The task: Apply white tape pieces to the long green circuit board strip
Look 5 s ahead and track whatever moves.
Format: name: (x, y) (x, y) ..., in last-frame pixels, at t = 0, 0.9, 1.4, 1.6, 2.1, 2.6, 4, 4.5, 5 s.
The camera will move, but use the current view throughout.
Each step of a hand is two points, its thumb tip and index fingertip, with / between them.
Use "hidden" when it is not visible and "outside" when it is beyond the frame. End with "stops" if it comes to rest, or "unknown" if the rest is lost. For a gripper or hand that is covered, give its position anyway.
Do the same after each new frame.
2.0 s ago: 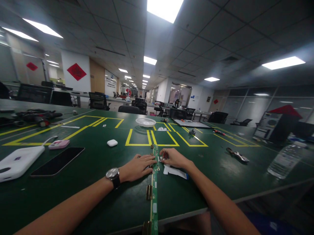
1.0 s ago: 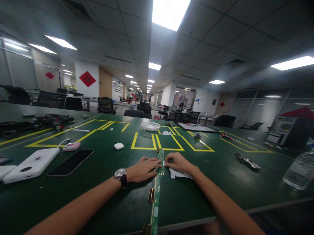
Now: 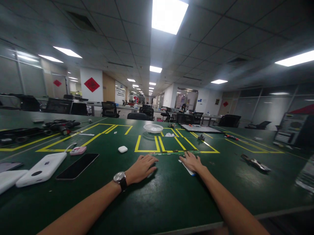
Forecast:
long green circuit board strip: (173, 153) (173, 153) (174, 153) (163, 165) (164, 178) (163, 182) (164, 181) (168, 156) (173, 152)
small white tape piece: hidden (175, 160) (175, 160) (175, 161) (175, 162) (174, 163) (169, 162) hidden hidden
left hand: (156, 168)/(159, 162) (156, 169)/(160, 162) (155, 169)/(161, 162) (156, 168)/(161, 162) (164, 176)/(168, 168) (165, 174)/(168, 167) (164, 172)/(167, 165) (156, 164)/(160, 159) (158, 169)/(161, 163)
right hand: (180, 156)/(184, 153) (183, 163)/(181, 164) (178, 153)/(178, 152) (170, 159)/(168, 157) (180, 166)/(176, 162) (175, 165)/(173, 163) (170, 162)/(167, 163) (179, 155)/(177, 154) (184, 155)/(186, 153)

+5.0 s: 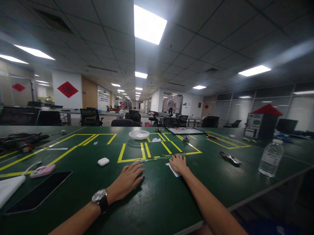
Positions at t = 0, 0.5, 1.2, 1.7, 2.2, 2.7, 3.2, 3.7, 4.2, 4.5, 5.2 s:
long green circuit board strip: (159, 157) (159, 157) (160, 157) (146, 180) (144, 189) (145, 194) (144, 193) (145, 192) (146, 173) (159, 158) (156, 159)
small white tape piece: hidden hidden (162, 167) (162, 167) (162, 168) (154, 172) (152, 172) (152, 172) hidden hidden hidden
left hand: (142, 178)/(146, 171) (142, 177)/(146, 171) (141, 178)/(147, 170) (140, 176)/(144, 166) (146, 182)/(150, 173) (148, 185)/(150, 175) (148, 185)/(151, 176) (148, 185)/(151, 176) (140, 171)/(143, 166) (141, 175)/(144, 170) (142, 178)/(144, 172)
right hand: (170, 159)/(171, 157) (172, 161)/(172, 161) (165, 157)/(166, 156) (150, 175)/(145, 167) (168, 170)/(162, 168) (157, 174)/(155, 172) (155, 174)/(154, 172) (154, 174)/(154, 173) (160, 163)/(156, 163) (169, 159)/(171, 159) (167, 165)/(171, 157)

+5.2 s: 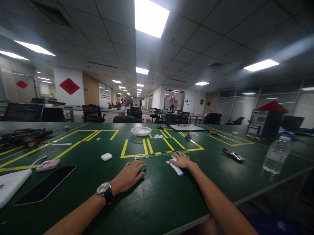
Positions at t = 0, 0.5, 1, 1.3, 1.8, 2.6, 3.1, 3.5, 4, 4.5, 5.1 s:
long green circuit board strip: (161, 154) (161, 154) (161, 154) (161, 154) (148, 168) (150, 179) (145, 185) (145, 185) (144, 187) (148, 179) (158, 153)
small white tape piece: hidden hidden hidden (166, 165) (163, 165) (159, 163) (157, 164) (157, 164) (157, 164) hidden hidden
left hand: (145, 173)/(147, 167) (145, 173)/(148, 166) (144, 174)/(148, 167) (144, 175)/(148, 167) (143, 169)/(147, 164) (155, 171)/(159, 167) (154, 172)/(158, 167) (154, 173)/(156, 169) (153, 175)/(156, 170) (151, 165)/(154, 158) (151, 170)/(155, 164)
right hand: (169, 160)/(174, 153) (172, 161)/(169, 160) (174, 160)/(170, 160) (171, 159)/(167, 159) (159, 163)/(154, 163) (160, 165)/(160, 164) (159, 165)/(159, 165) (161, 165)/(159, 165) (159, 165)/(159, 166) (158, 162)/(155, 164) (171, 156)/(173, 156)

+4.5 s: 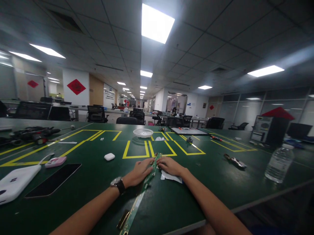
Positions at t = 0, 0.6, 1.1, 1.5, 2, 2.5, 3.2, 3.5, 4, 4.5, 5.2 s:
long green circuit board strip: (149, 180) (159, 156) (158, 157) (158, 157) (158, 157) (158, 157) (157, 160) (150, 180) (151, 182) (151, 183) (149, 187)
small white tape piece: hidden hidden hidden hidden hidden hidden hidden hidden (170, 162) (161, 167) (158, 167)
left hand: (152, 167)/(155, 160) (152, 171)/(155, 166) (153, 173)/(155, 170) (153, 173)/(156, 169) (153, 173)/(156, 169) (153, 172)/(156, 168) (148, 167)/(153, 162) (149, 167)/(153, 162) (153, 175)/(157, 171) (156, 174)/(157, 168) (155, 174)/(159, 167)
right hand: (159, 164)/(156, 167) (171, 159)/(173, 159) (171, 163)/(173, 157) (169, 159)/(173, 158) (170, 159)/(173, 157) (171, 163)/(171, 163) (161, 160)/(161, 157) (159, 167)/(154, 165) (170, 164)/(169, 160) (162, 169)/(162, 168) (160, 169)/(161, 170)

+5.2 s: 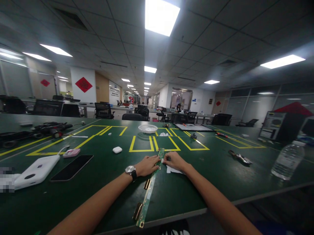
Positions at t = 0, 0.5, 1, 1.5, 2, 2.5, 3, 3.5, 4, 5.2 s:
long green circuit board strip: (154, 178) (155, 174) (160, 159) (159, 155) (160, 154) (153, 169) (151, 172) (154, 168) (153, 170) (152, 173)
left hand: (159, 167)/(163, 161) (159, 166)/(163, 160) (155, 158)/(157, 153) (155, 162)/(156, 158) (156, 163)/(156, 157) (154, 163)/(157, 158) (156, 165)/(159, 160) stops

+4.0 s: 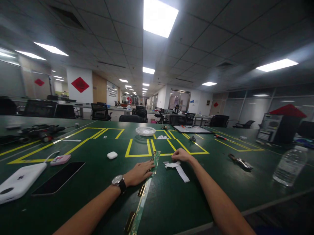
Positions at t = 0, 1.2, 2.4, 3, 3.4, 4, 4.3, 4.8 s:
long green circuit board strip: (150, 179) (149, 182) (149, 182) (149, 182) (149, 182) (150, 181) (150, 179) (155, 166)
small white tape piece: (166, 163) (161, 166) (161, 166) (158, 164) (157, 164) (158, 164) hidden hidden
left hand: (152, 173)/(156, 167) (153, 172)/(157, 166) (153, 173)/(156, 167) (152, 172)/(156, 167) (153, 173)/(157, 167) (153, 172)/(157, 168) (153, 172)/(157, 166) (147, 163)/(149, 154)
right hand: (174, 157)/(174, 158) (165, 168)/(166, 167) (167, 161)/(166, 157) (159, 165)/(158, 164) (159, 166)/(158, 165) (158, 165)/(158, 166) (159, 163)/(157, 165) (173, 161)/(168, 162)

